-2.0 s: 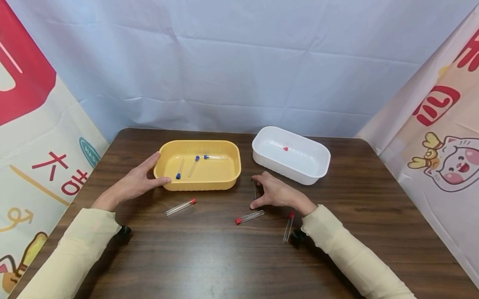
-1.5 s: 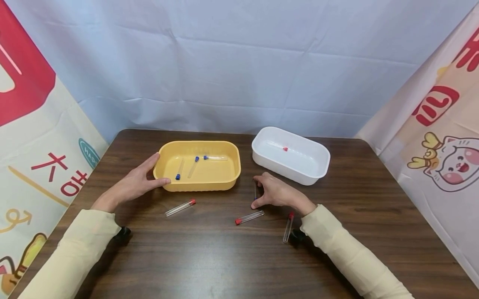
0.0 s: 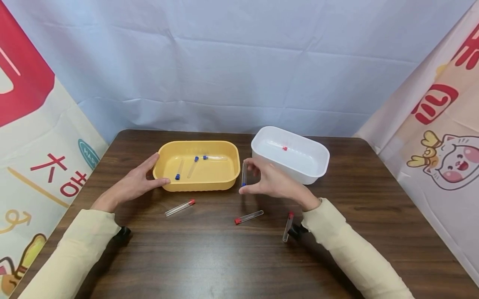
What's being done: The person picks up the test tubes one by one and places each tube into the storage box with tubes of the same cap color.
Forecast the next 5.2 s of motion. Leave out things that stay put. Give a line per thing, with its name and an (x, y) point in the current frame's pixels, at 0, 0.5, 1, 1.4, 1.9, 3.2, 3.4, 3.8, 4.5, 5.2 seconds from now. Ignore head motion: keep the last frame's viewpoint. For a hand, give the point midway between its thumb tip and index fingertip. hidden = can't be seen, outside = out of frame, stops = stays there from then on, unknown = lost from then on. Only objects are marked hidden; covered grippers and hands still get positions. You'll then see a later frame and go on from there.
blue-capped test tube: (245, 174) (233, 160) (222, 153) (213, 152) (209, 156) (203, 170) stops
right hand: (247, 178) (237, 165) (225, 159) (217, 158) (213, 161) (211, 161) (214, 154) (231, 149) (259, 150) (294, 152)

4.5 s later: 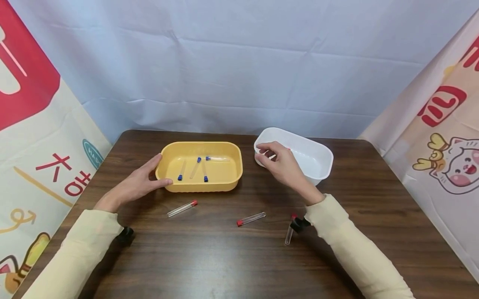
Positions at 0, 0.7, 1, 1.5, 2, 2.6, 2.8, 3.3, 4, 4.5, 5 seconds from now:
white storage box: (293, 157) (293, 157) (293, 157) (293, 157) (293, 157) (293, 157) (293, 156) (293, 156) (293, 158) (292, 162) (292, 167)
right hand: (262, 152) (298, 153) (311, 155) (330, 159) (335, 164) (329, 167) (328, 167) (330, 166) (334, 165) (333, 168) (334, 170)

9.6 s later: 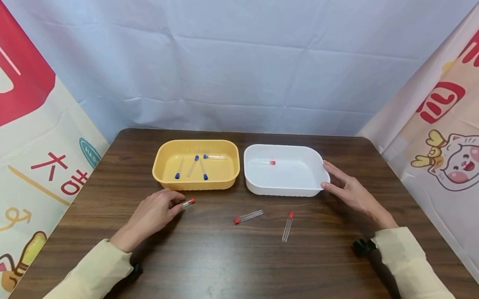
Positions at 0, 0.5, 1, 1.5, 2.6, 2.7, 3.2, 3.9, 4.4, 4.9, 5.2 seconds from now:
red-capped test tube: (182, 206) (187, 212) (197, 218) (205, 222) (209, 224) (209, 223) (209, 224) (209, 225) (210, 225) (218, 219) (230, 212)
left hand: (190, 204) (195, 212) (206, 217) (215, 220) (221, 215) (220, 216) (218, 222) (218, 224) (219, 225) (227, 218) (239, 211)

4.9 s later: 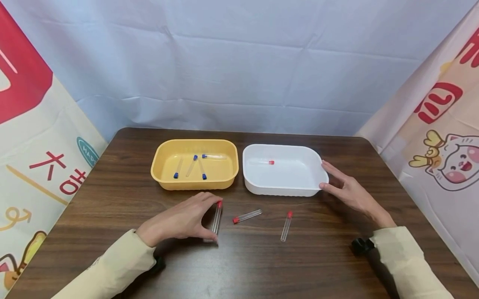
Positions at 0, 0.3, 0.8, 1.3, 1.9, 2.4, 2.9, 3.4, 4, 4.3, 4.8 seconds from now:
red-capped test tube: (217, 218) (228, 212) (244, 196) (264, 177) (276, 161) (284, 161) (288, 161) (282, 162) (282, 174) stops
left hand: (226, 218) (237, 211) (253, 196) (272, 179) (284, 163) (291, 165) (296, 165) (290, 165) (291, 162) (291, 161) (285, 156)

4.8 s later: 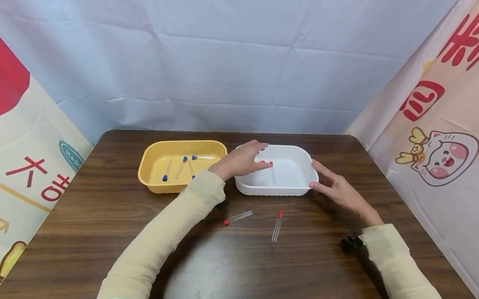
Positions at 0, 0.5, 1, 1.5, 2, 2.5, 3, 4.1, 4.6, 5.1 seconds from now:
left hand: (274, 155) (260, 154) (255, 162) (250, 176) (246, 195) (244, 208) (246, 213) (248, 220) stops

